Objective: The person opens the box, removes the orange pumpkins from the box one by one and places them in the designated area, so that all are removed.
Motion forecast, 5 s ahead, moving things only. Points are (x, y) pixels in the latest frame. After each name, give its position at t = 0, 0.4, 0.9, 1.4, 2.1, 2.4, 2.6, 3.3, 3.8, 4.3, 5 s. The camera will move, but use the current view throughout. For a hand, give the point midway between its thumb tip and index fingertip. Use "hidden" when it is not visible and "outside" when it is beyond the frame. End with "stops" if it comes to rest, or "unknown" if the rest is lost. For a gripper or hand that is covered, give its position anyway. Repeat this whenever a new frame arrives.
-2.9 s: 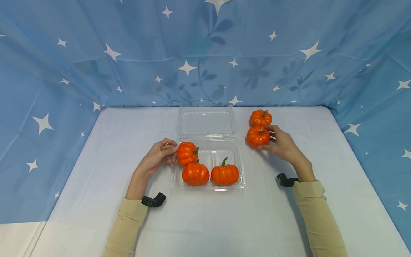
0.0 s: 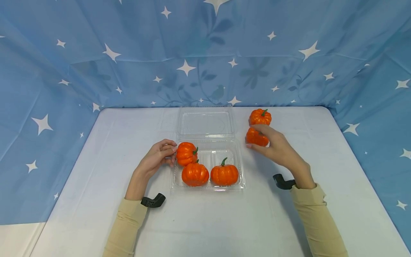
small orange pumpkin: (224, 175) (224, 175) (224, 175) (224, 175) (223, 175) (221, 175) (221, 176) (221, 177) (220, 177) (223, 169) (230, 159)
right hand: (255, 137) (246, 145) (236, 155) (230, 162) (225, 169) (220, 173) (219, 175) (222, 176) (225, 177) (228, 170) (235, 160)

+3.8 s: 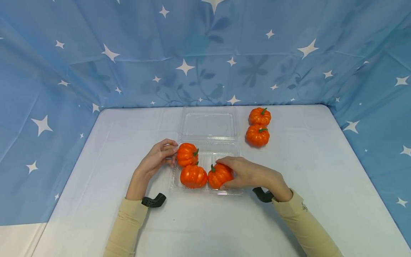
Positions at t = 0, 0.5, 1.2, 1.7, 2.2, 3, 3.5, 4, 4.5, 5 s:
small orange pumpkin: (220, 176) (223, 169) (230, 158) (239, 149) (249, 139) (267, 128) (275, 124) (280, 124) (282, 127) (281, 128)
right hand: (224, 176) (227, 169) (234, 159) (245, 150) (256, 140) (273, 128) (282, 125) (287, 124) (290, 126) (289, 128)

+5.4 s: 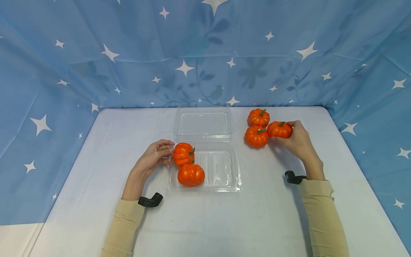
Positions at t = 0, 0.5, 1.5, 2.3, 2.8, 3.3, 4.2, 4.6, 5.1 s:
right hand: (288, 130) (285, 133) (283, 132) (283, 129) (282, 127) (276, 125) (258, 133) (250, 134) (237, 138)

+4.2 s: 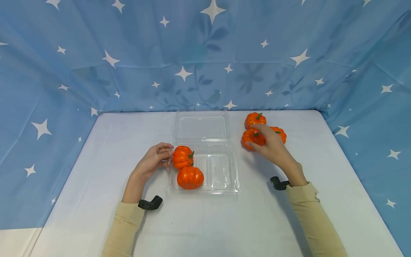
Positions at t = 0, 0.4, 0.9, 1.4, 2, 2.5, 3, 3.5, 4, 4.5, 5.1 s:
right hand: (255, 136) (247, 137) (234, 141) (220, 143) (202, 148) (197, 157) (197, 167) (194, 176) (193, 179) (191, 180) (191, 183)

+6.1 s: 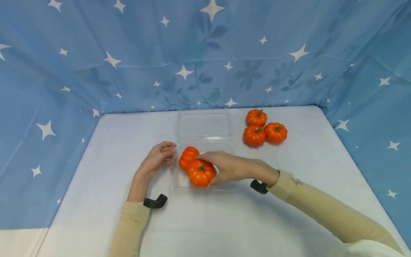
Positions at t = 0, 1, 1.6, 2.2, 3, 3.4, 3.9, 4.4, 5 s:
small orange pumpkin: (202, 173) (226, 164) (243, 159) (256, 155) (272, 152) (270, 151) (266, 150) stops
right hand: (206, 173) (231, 164) (247, 160) (262, 157) (277, 152) (276, 152) (272, 151) (271, 148) (256, 145)

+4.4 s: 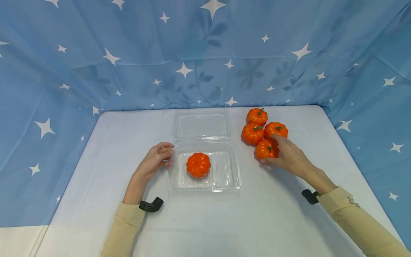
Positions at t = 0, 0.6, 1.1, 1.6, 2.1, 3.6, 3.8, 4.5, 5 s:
small orange pumpkin: (198, 166) (198, 166) (198, 166) (198, 166) (198, 166) (203, 163) (210, 162) (205, 167) (206, 165)
right hand: (272, 148) (256, 145) (239, 148) (222, 151) (211, 156) (209, 162) (213, 163) (206, 168) (204, 169)

